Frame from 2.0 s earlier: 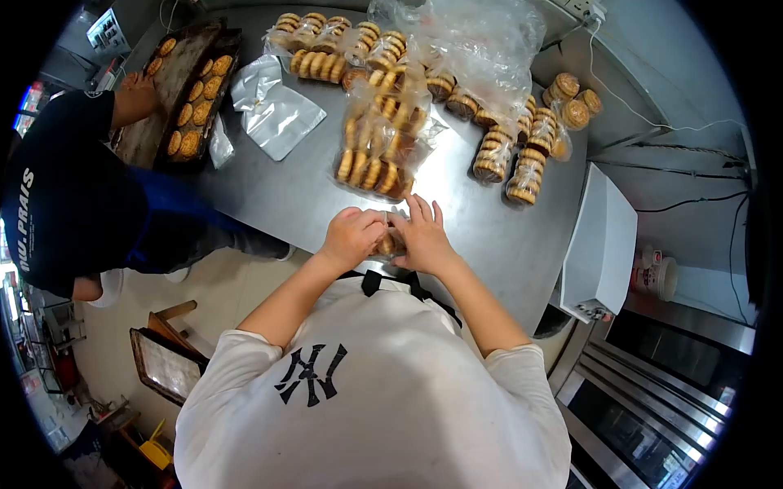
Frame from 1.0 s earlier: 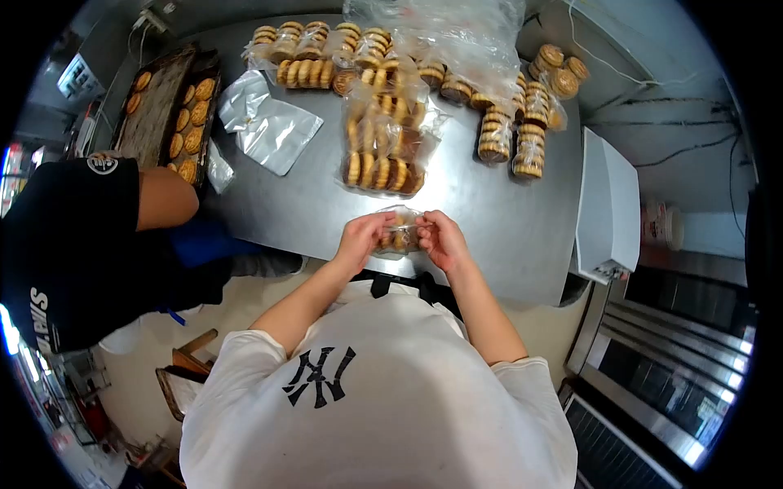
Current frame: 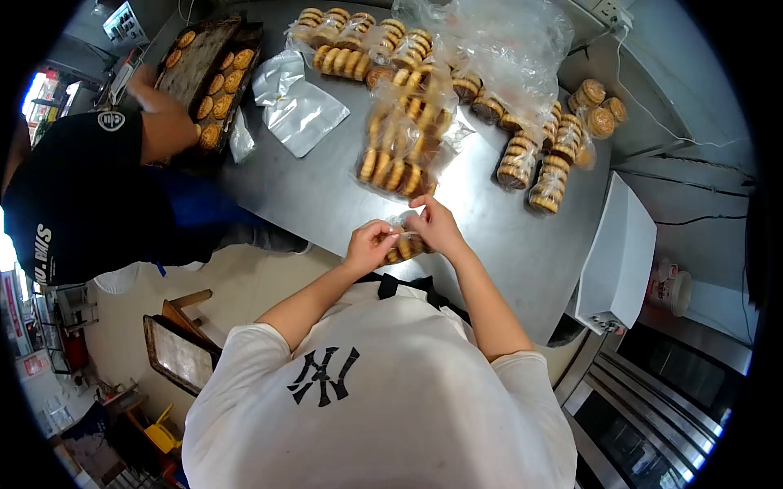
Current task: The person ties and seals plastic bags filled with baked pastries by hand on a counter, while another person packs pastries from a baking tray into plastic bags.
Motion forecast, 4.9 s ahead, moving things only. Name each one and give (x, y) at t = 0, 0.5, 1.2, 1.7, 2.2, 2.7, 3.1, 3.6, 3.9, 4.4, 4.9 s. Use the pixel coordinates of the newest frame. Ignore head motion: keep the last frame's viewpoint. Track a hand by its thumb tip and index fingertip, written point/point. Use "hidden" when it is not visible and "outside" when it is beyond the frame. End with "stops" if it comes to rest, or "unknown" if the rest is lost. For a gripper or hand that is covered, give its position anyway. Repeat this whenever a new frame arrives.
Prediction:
clear bag of round pastries: (405, 244) (402, 244) (417, 244) (405, 245) (405, 245) (400, 246) (392, 245) (396, 247) (396, 248) (388, 255) (393, 246)
left hand: (394, 237)/(392, 235) (397, 243)/(394, 241) (412, 242)/(408, 240) (398, 234)/(397, 237) (412, 256)/(409, 238) (404, 243)/(398, 239) (398, 219)/(393, 226) (395, 253)/(397, 245) (401, 250)/(402, 248) (411, 244)/(405, 240) (403, 252)/(400, 247)
right hand: (411, 217)/(410, 215) (402, 227)/(407, 227) (422, 239)/(421, 241) (408, 251)/(410, 254) (421, 233)/(416, 236) (402, 251)/(404, 253) (399, 246)/(399, 238) (401, 247)/(404, 242) (402, 247)/(405, 226) (391, 228)/(393, 221) (409, 246)/(419, 248)

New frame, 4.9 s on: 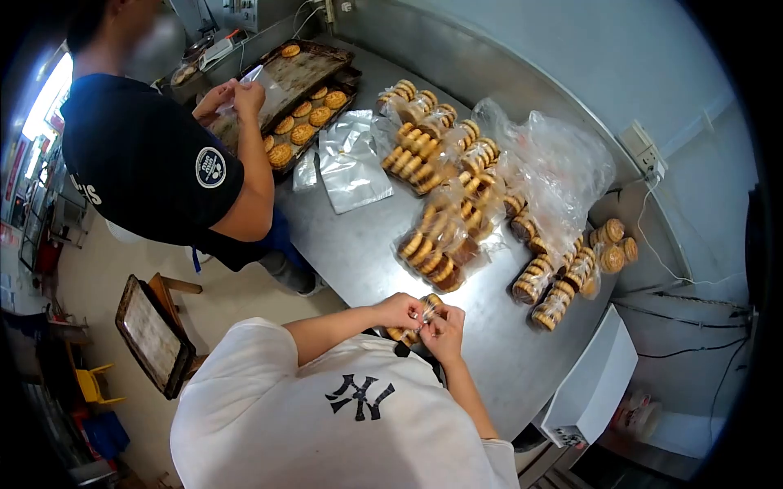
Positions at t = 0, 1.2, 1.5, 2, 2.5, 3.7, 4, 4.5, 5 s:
clear bag of round pastries: (416, 319) (420, 327) (435, 325) (536, 338) (573, 323) stops
clear bag of round pastries: (431, 260) (431, 260) (431, 260) (431, 260) (431, 258) (414, 312) (436, 311) (449, 334) (433, 331)
left hand: (417, 327)/(415, 322) (423, 323)/(423, 319) (423, 329)/(426, 317) (499, 351)/(501, 336) (481, 281)/(474, 262) (447, 350)/(450, 336) (438, 348)/(444, 338) (440, 330)/(439, 330) (437, 328)/(434, 327)
right hand: (426, 324)/(434, 328) (426, 323)/(429, 320) (444, 323)/(454, 312) (541, 340)/(544, 335) (565, 295)/(587, 289) (428, 305)/(425, 311) (458, 317)/(448, 321) (442, 350)/(449, 343) (439, 344)/(454, 308)

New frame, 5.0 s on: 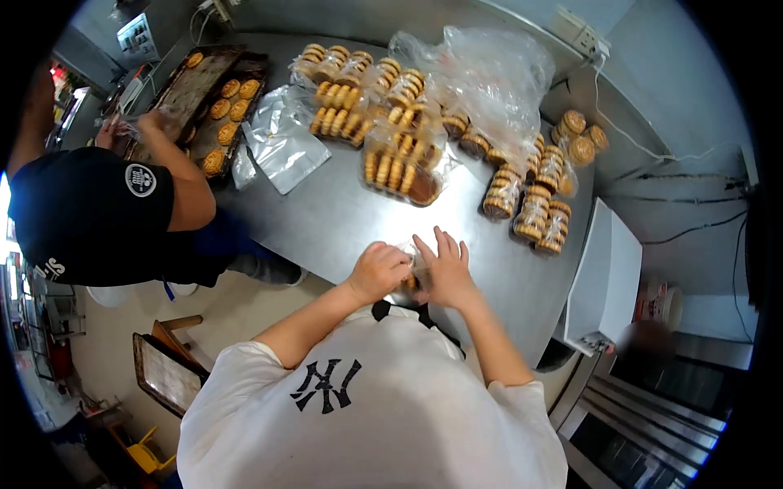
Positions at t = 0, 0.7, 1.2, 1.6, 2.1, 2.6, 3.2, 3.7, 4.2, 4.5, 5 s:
clear bag of round pastries: (411, 276) (400, 275) (403, 268) (390, 269) (401, 263) (398, 269) stops
left hand: (407, 273)/(404, 272) (392, 259)/(395, 266) (406, 280)/(408, 275) (389, 252)/(388, 252) (394, 251)/(390, 253) (402, 265)/(399, 262) (401, 269)/(394, 266) (399, 256)/(392, 259) (404, 280)/(403, 271) (403, 272)/(403, 272) (408, 270)/(403, 268)
right hand: (418, 288)/(421, 246) (428, 259)/(428, 260) (419, 254)/(417, 245) (399, 246)/(402, 248) (404, 257)/(406, 259) (395, 283)/(396, 281) (403, 274)/(402, 276) (401, 272)/(406, 270) (402, 275)/(404, 272) (406, 271)/(416, 264) (405, 249)/(412, 250)

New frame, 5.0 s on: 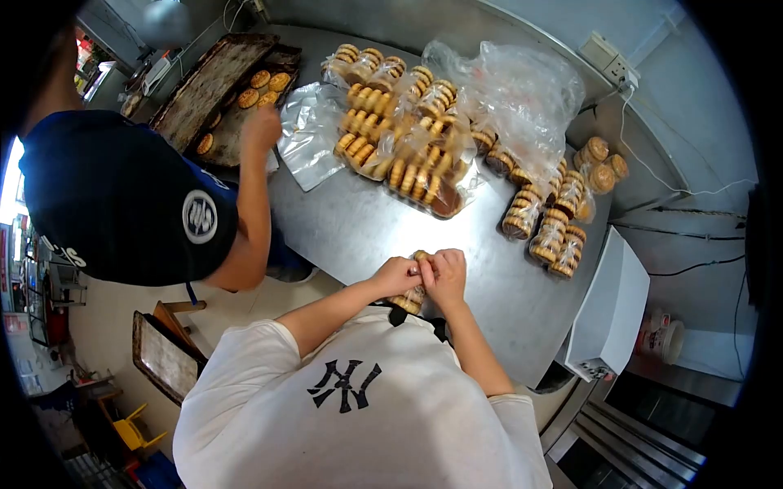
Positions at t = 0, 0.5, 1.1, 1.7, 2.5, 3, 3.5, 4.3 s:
clear bag of round pastries: (414, 284) (415, 281) (419, 280) (418, 279) (594, 266) (589, 262) stops
clear bag of round pastries: (423, 187) (423, 187) (423, 187) (423, 187) (423, 187) (429, 183) (419, 195) (414, 273)
left hand: (424, 280)/(419, 278) (416, 286)/(415, 282) (417, 276)/(417, 271) (411, 287)/(409, 283) (468, 207)/(457, 175) (482, 194)/(472, 182) (443, 234)/(441, 235) (408, 304)/(396, 307)
right hand: (424, 260)/(432, 261) (425, 281)/(429, 278) (421, 281)/(424, 278) (432, 281)/(434, 277) (588, 261)/(598, 260) (588, 251)/(603, 255) (432, 172)/(425, 146) (445, 251)/(451, 252)

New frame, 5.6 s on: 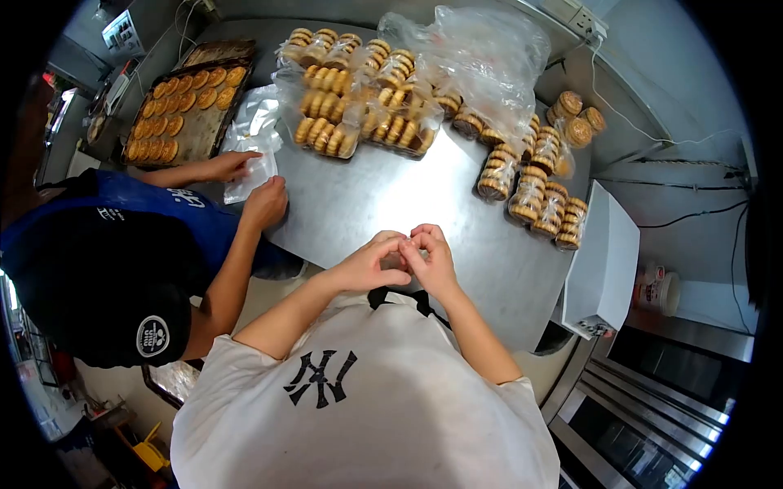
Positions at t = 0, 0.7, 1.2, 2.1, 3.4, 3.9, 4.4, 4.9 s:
left hand: (407, 275)/(409, 256) (397, 260)/(395, 260) (391, 250)/(387, 250) (393, 273)/(409, 264) (382, 243)/(380, 247) (391, 262)/(386, 248) (391, 250)/(381, 244) (392, 239)/(401, 243)
right hand: (402, 246)/(407, 252) (402, 254)/(401, 243) (402, 250)/(400, 241) (415, 235)/(416, 234) (386, 263)/(387, 261) (392, 255)/(391, 254) (393, 253)/(394, 257) (389, 259)/(391, 256)

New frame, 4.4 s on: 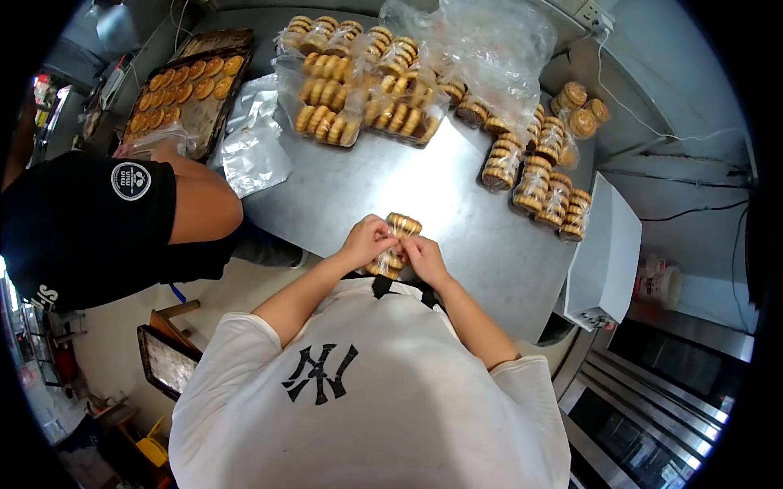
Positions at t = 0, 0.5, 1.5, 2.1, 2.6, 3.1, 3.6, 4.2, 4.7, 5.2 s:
clear bag of round pastries: (393, 246) (394, 245) (389, 245) (391, 245) (392, 243) (395, 241) (396, 242) (414, 225) (507, 157) (507, 157)
left hand: (394, 240)/(384, 234) (397, 229)/(406, 233) (391, 244)/(391, 241) (395, 247)/(391, 246) (392, 242)/(392, 232) (394, 242)/(392, 237) (395, 244)/(396, 238) (402, 257)/(411, 217) (442, 111)/(414, 90) (424, 160)/(420, 154)
right hand: (397, 243)/(397, 247) (393, 249)/(395, 246) (394, 227)/(396, 223) (401, 248)/(405, 245) (394, 245)/(396, 241) (400, 242)/(398, 233) (401, 246)/(399, 240) (422, 225)/(427, 215) (462, 207)/(474, 190) (449, 186)/(457, 172)

